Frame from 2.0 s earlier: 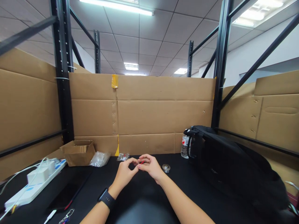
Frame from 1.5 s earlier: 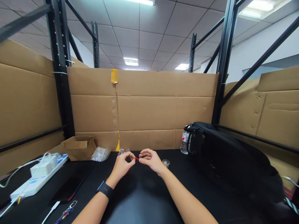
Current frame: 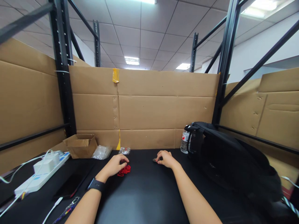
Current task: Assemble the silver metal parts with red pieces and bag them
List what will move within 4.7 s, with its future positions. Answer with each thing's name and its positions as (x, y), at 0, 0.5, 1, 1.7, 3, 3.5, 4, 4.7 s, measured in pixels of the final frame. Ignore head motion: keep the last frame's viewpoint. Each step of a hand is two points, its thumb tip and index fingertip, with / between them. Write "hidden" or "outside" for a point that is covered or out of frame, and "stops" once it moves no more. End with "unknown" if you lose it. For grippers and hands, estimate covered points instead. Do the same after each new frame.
silver metal disc: (156, 160) (140, 164) (145, 170) (166, 161) stops
small clear plastic bag: (125, 151) (125, 151) (125, 151) (125, 151) (146, 162) (147, 162) (147, 167) (147, 154)
small red piece: (151, 162) (141, 164) (137, 163) (124, 166) hidden hidden hidden hidden
left hand: (127, 162)/(129, 162) (142, 164)/(144, 165) (136, 162)/(137, 163) (125, 166)/(125, 167) (139, 166)/(140, 167) (143, 161)/(146, 157) (144, 174)/(147, 157) (143, 153)/(142, 146)
right hand: (158, 163)/(156, 161) (142, 164)/(141, 163) (147, 165)/(145, 164) (167, 158)/(166, 157) (148, 165)/(144, 160) (147, 160)/(146, 160) (149, 157)/(149, 159) (153, 144)/(153, 147)

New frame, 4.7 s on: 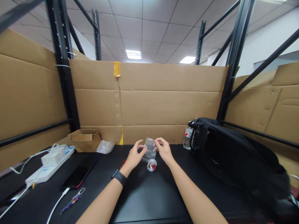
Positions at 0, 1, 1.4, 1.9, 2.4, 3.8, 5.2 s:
silver metal disc: (151, 167) (151, 167) (151, 167) (151, 167) (151, 167) (151, 167) (148, 160)
silver metal disc: (152, 164) (152, 164) (151, 162) (153, 162) (147, 149) (167, 157) hidden
small clear plastic bag: (149, 150) (136, 137) (107, 145) (111, 142) hidden hidden hidden
small red piece: hidden hidden hidden hidden (153, 165) (153, 165) (145, 160)
left hand: (146, 149)/(144, 142) (133, 143)/(134, 143) (108, 144)/(108, 143) (114, 143)/(110, 139) (145, 152)/(146, 149) (127, 161)/(132, 160) (145, 157)/(145, 160)
right hand: (155, 140)/(155, 143) (154, 147)/(154, 142) (150, 173)/(146, 161) (152, 172)/(150, 163) (146, 155)/(147, 146) (169, 161)/(166, 154) (150, 162)/(148, 161)

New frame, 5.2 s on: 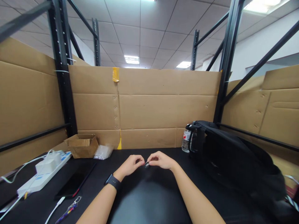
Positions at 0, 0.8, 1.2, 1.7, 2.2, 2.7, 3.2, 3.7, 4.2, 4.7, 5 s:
silver metal disc: (147, 164) (167, 160) (166, 160) (166, 159) (166, 159) hidden hidden hidden hidden (166, 159) hidden
small red piece: (144, 164) (129, 165) hidden hidden hidden hidden hidden hidden hidden hidden hidden
left hand: (144, 162)/(144, 165) (125, 167)/(130, 165) (127, 164)/(130, 164) (132, 160)/(132, 162) (135, 159)/(134, 162) (139, 163)/(137, 158) (141, 168)/(139, 158) stops
right hand: (149, 166)/(147, 165) (169, 156)/(165, 156) (166, 166)/(164, 158) (167, 165)/(163, 156) (167, 165)/(165, 157) (158, 161)/(161, 154) (156, 160)/(159, 153) (157, 160)/(159, 153) (158, 160)/(159, 154) (167, 165)/(164, 156) (165, 166)/(166, 158)

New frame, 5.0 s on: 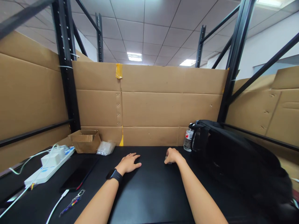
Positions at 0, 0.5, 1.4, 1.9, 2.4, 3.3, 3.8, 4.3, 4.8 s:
silver metal disc: hidden hidden (168, 158) (168, 158) (168, 158) (169, 159) (169, 159) (162, 151) (147, 152)
right hand: (167, 164)/(167, 157) (168, 162)/(168, 158) (166, 165)/(165, 157) (167, 166)/(165, 157) (165, 167)/(164, 155) (170, 163)/(168, 157) (170, 163)/(169, 157) (163, 158)/(160, 148) (146, 160)/(147, 149)

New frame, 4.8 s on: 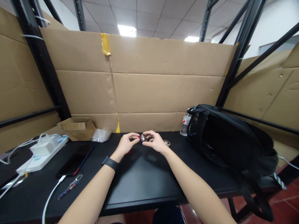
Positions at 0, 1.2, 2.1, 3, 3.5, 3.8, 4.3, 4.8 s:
silver metal disc: (143, 138) (143, 137) (143, 145) (147, 147) stops
silver metal disc: (167, 143) (167, 143) (167, 143) (166, 143) (166, 142) (153, 137) (142, 137) (142, 137)
small red piece: (139, 138) (141, 137) (144, 145) (147, 144) stops
left hand: (140, 139)/(139, 137) (140, 138)/(140, 139) (142, 145)/(144, 140) (134, 143)/(133, 144) (137, 143)/(139, 141) (138, 141)/(139, 139) (140, 138)/(141, 137) (140, 138)/(141, 138)
right hand: (143, 144)/(143, 134) (142, 141)/(143, 138) (146, 143)/(146, 144) (166, 147)/(163, 140) (167, 147)/(164, 139) (154, 144)/(151, 133) (141, 144)/(142, 134) (141, 143)/(144, 138)

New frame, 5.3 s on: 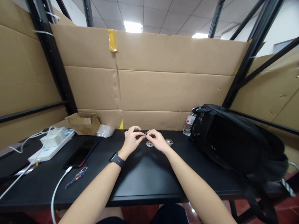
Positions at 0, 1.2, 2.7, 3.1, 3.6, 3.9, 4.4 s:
silver metal disc: (149, 144) (149, 144) (146, 150) (144, 149) (144, 134) stops
silver metal disc: (146, 135) hidden (150, 144) (151, 144) (148, 135) stops
small clear plastic bag: hidden (108, 130) (146, 135) (146, 135) hidden hidden hidden
left hand: (144, 135)/(145, 136) (110, 130)/(105, 127) (147, 149)/(148, 150) (145, 146)/(144, 149) (141, 134)/(142, 134) (143, 133)/(144, 134) (144, 135)/(143, 132)
right hand: (147, 136)/(147, 138) (147, 144)/(146, 143) (153, 143)/(149, 143) (153, 144)/(152, 145) (150, 134)/(149, 135) (147, 133)/(149, 135) (149, 135)/(148, 130)

